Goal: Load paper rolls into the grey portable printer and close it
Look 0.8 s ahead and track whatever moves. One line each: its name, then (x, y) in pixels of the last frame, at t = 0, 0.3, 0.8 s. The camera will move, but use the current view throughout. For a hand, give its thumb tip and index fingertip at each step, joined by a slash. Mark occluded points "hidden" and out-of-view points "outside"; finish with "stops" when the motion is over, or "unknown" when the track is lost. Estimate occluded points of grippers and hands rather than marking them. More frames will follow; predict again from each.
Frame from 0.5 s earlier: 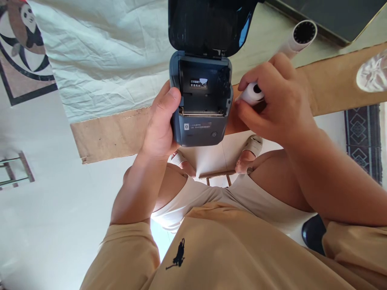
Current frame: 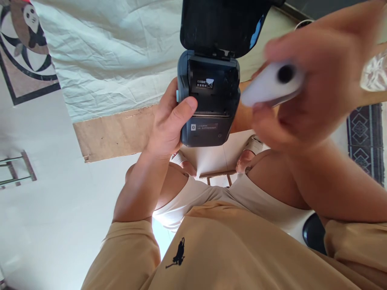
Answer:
white paper roll with narrow core: (238, 88) (222, 83) (211, 96)
left hand: (182, 91)/(199, 83) (188, 97)/(200, 82) (188, 94)/(200, 85)

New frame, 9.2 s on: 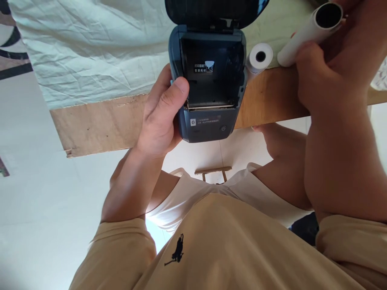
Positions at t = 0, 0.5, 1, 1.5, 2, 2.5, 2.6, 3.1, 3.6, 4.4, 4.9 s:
grey portable printer: (207, 79) (209, 77) (205, 81) (207, 81) (210, 81) (209, 81) (209, 80) (210, 78) (214, 73) (210, 81) (206, 71)
white paper roll with wide black core: (311, 35) (319, 27) (268, 50) (209, 76) (215, 75) (212, 79) (212, 83) (211, 84) (215, 91) hidden hidden
left hand: (185, 72)/(202, 68) (187, 73)/(206, 65) (190, 75)/(204, 74) (184, 74)/(205, 72) (188, 69)/(209, 70) (184, 73)/(208, 70) (184, 76)/(207, 72) (204, 93)/(199, 58) (212, 132)/(184, 31) (195, 82)/(201, 62) (143, 51)/(200, 55)

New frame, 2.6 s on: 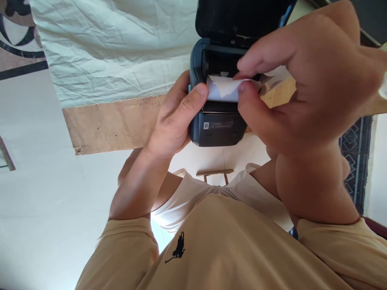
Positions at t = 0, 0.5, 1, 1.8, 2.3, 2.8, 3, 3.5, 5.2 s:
grey portable printer: (221, 86) (223, 84) (228, 79) (223, 87) (219, 77) (215, 75) (213, 75) (211, 75) hidden
white paper roll with wide black core: (225, 89) (224, 90) (228, 96) hidden hidden hidden hidden hidden hidden
left hand: (200, 82)/(219, 78) (217, 99)/(212, 64) (222, 136)/(201, 40) (209, 88)/(215, 68) (160, 57)/(213, 62) (148, 49)/(211, 63) (143, 51)/(213, 62) (154, 54)/(200, 67) unknown
right hand: (247, 88)/(237, 77) (244, 108)/(237, 106) (325, 41)/(322, 21) (235, 97)/(260, 128) (240, 90)/(256, 124) (229, 92)/(261, 121) (230, 92)/(261, 119) (227, 108)/(249, 121) unknown

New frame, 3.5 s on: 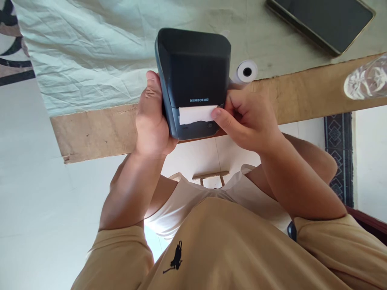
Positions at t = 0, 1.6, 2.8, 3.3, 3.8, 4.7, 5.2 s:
grey portable printer: (193, 83) hidden (206, 90) (196, 85) stops
white paper roll with narrow core: (245, 74) (245, 74) (245, 74) (245, 74) (245, 74) (243, 75) (256, 75)
white paper roll with wide black core: hidden hidden hidden (322, 47) (309, 47) (291, 38) (291, 38)
right hand: (210, 112)/(233, 123) (282, 59)/(248, 74) unknown

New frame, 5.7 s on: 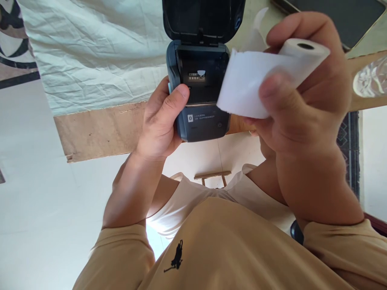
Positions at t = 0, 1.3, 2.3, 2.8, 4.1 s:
grey portable printer: (200, 84) (200, 83) (198, 88) (197, 89) (206, 90)
white paper roll with narrow core: (293, 68) (270, 77) (214, 78) (205, 97) hidden
left hand: (180, 75)/(199, 73) (184, 78)/(197, 76) (179, 83)/(192, 88) (184, 90)/(189, 79) (206, 135)/(182, 33)
right hand: (273, 82)/(272, 44) (229, 97)/(232, 28) (215, 88)/(201, 68) (213, 112)/(212, 115) (226, 104)/(222, 44)

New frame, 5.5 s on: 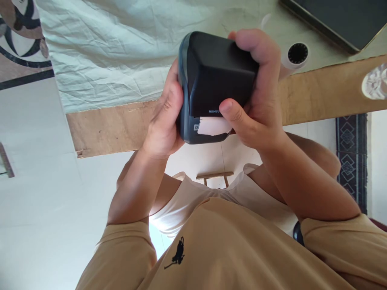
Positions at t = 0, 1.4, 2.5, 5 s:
grey portable printer: (215, 87) (211, 93) (222, 88) (213, 87)
white paper roll with narrow core: hidden hidden (222, 101) (324, 39)
left hand: (170, 70)/(199, 39) (169, 79)/(187, 101) (190, 85)/(213, 85) (159, 73)/(210, 75)
right hand: (223, 112)/(230, 43) (217, 125)/(221, 57) (286, 64)/(279, 83) (310, 83)/(316, 27)

